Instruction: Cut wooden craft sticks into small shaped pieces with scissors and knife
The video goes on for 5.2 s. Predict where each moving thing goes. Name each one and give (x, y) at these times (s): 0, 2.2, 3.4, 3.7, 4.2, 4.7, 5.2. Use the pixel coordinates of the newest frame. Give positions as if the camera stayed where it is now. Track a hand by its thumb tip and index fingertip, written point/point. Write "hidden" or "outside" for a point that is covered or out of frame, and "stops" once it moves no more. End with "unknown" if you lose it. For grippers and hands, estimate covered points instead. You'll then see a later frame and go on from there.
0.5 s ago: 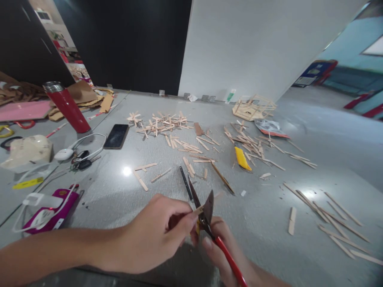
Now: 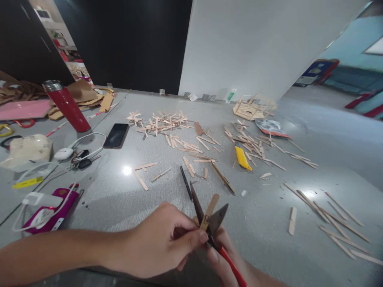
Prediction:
wooden craft stick: (209, 213) (206, 224) (201, 215) (204, 212) (207, 215) stops
left hand: (216, 238)/(186, 265) (216, 232)/(204, 229) (208, 240)/(193, 254) (207, 233)/(192, 249) (207, 234)/(195, 251) stops
right hand: (206, 251)/(186, 245) (219, 266)/(181, 258) (206, 249)/(177, 232) (210, 262)/(180, 226) (210, 257)/(178, 223) (211, 254)/(177, 229) (204, 246)/(187, 224)

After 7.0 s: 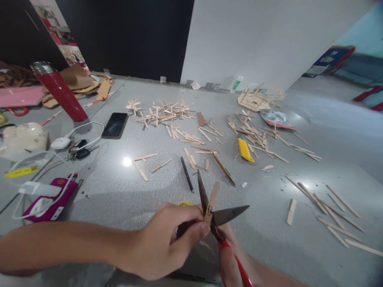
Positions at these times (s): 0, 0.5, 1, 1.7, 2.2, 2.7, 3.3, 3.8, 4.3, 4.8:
left hand: (208, 225)/(194, 241) (202, 225)/(199, 243) (206, 228)/(198, 245) (207, 229)/(195, 246) (206, 223)/(198, 243) (207, 224)/(197, 243) (210, 229)/(195, 248) (210, 229)/(194, 249) (209, 230)/(197, 252) (209, 228)/(193, 249)
right hand: (220, 257)/(184, 216) (214, 258)/(195, 214) (206, 240)/(194, 220) (207, 237)/(191, 221) (216, 252)/(187, 222) unknown

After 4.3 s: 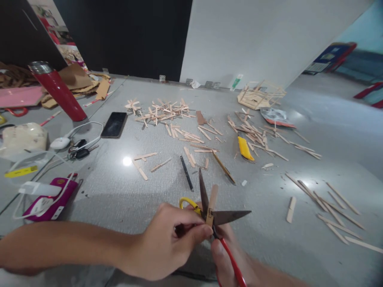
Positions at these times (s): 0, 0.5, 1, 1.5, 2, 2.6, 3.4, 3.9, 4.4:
left hand: (208, 228)/(196, 250) (208, 226)/(193, 247) (208, 226)/(192, 246) (208, 222)/(197, 241) (207, 222)/(196, 244) (206, 220)/(197, 239) (206, 215)/(196, 237) (204, 214)/(199, 239) (201, 214)/(196, 239)
right hand: (207, 241)/(175, 221) (205, 233)/(169, 219) (205, 233)/(173, 227) unknown

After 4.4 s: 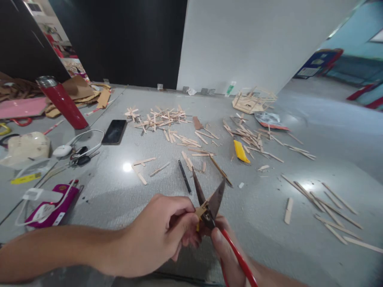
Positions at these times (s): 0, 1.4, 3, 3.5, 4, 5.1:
scissors with red and yellow handles: (208, 218) (206, 223) hidden hidden hidden (212, 191)
wooden craft stick: (203, 207) (204, 209) (206, 210) (206, 209) (205, 210) (207, 184)
left hand: (197, 214)/(193, 239) (196, 219)/(185, 244) (209, 222)/(197, 242) (211, 221)/(201, 240) (212, 221)/(200, 241) (187, 189)/(198, 188)
right hand: (212, 228)/(199, 250) (206, 245)/(189, 228) unknown

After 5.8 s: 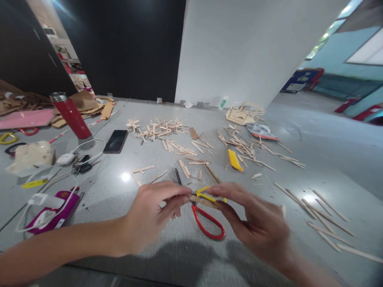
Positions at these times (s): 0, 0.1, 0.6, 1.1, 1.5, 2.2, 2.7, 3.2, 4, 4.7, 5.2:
wooden craft stick: (200, 200) (200, 200) (197, 206) (198, 206) (199, 210) (195, 207) (195, 206) (194, 207) (190, 186) (173, 183) (176, 189)
slim brown knife: (215, 177) (215, 177) (215, 177) (215, 177) (215, 177) (215, 177) (215, 177) (215, 177) (218, 178) (204, 198) (196, 206)
left hand: (187, 195)/(194, 197) (188, 195)/(194, 199) (187, 204)/(196, 211) (186, 205)/(196, 208) (197, 213)/(200, 209) (204, 208)/(201, 217) (205, 203)/(197, 227) (202, 199)/(194, 220) (193, 195)/(186, 195) (173, 189)/(174, 193) (173, 198)/(176, 208)
right hand: (220, 200)/(211, 193) (215, 205)/(207, 195) (202, 211)/(199, 192) (207, 210)/(210, 198) (214, 212)/(204, 208) (209, 210)/(204, 211) (200, 209)/(195, 212) (200, 207)/(195, 209) (218, 178)/(216, 180) (196, 196)/(194, 194) (194, 211)/(186, 197)

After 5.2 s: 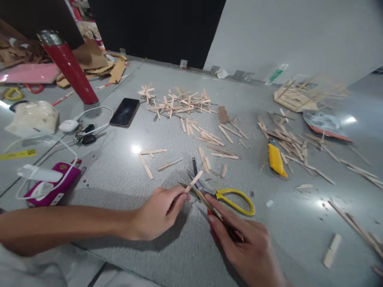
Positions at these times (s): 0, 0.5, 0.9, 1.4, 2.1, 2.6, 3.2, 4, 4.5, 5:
slim brown knife: (215, 212) (212, 210) (212, 213) (210, 210) (215, 207) (211, 205) (208, 207) stops
left hand: (185, 195)/(187, 207) (184, 195)/(184, 204) (185, 194)/(183, 203) (186, 193)/(183, 203) (187, 188)/(186, 201) (188, 191)/(185, 204) (185, 194)/(180, 198) stops
right hand: (211, 218)/(203, 198) (212, 219)/(205, 195) (209, 214)/(199, 196) (205, 210)/(196, 193) (215, 211)/(205, 192) (215, 215)/(206, 194) (215, 220)/(202, 195) (210, 216)/(199, 195) (213, 219)/(199, 194) (212, 221)/(202, 198)

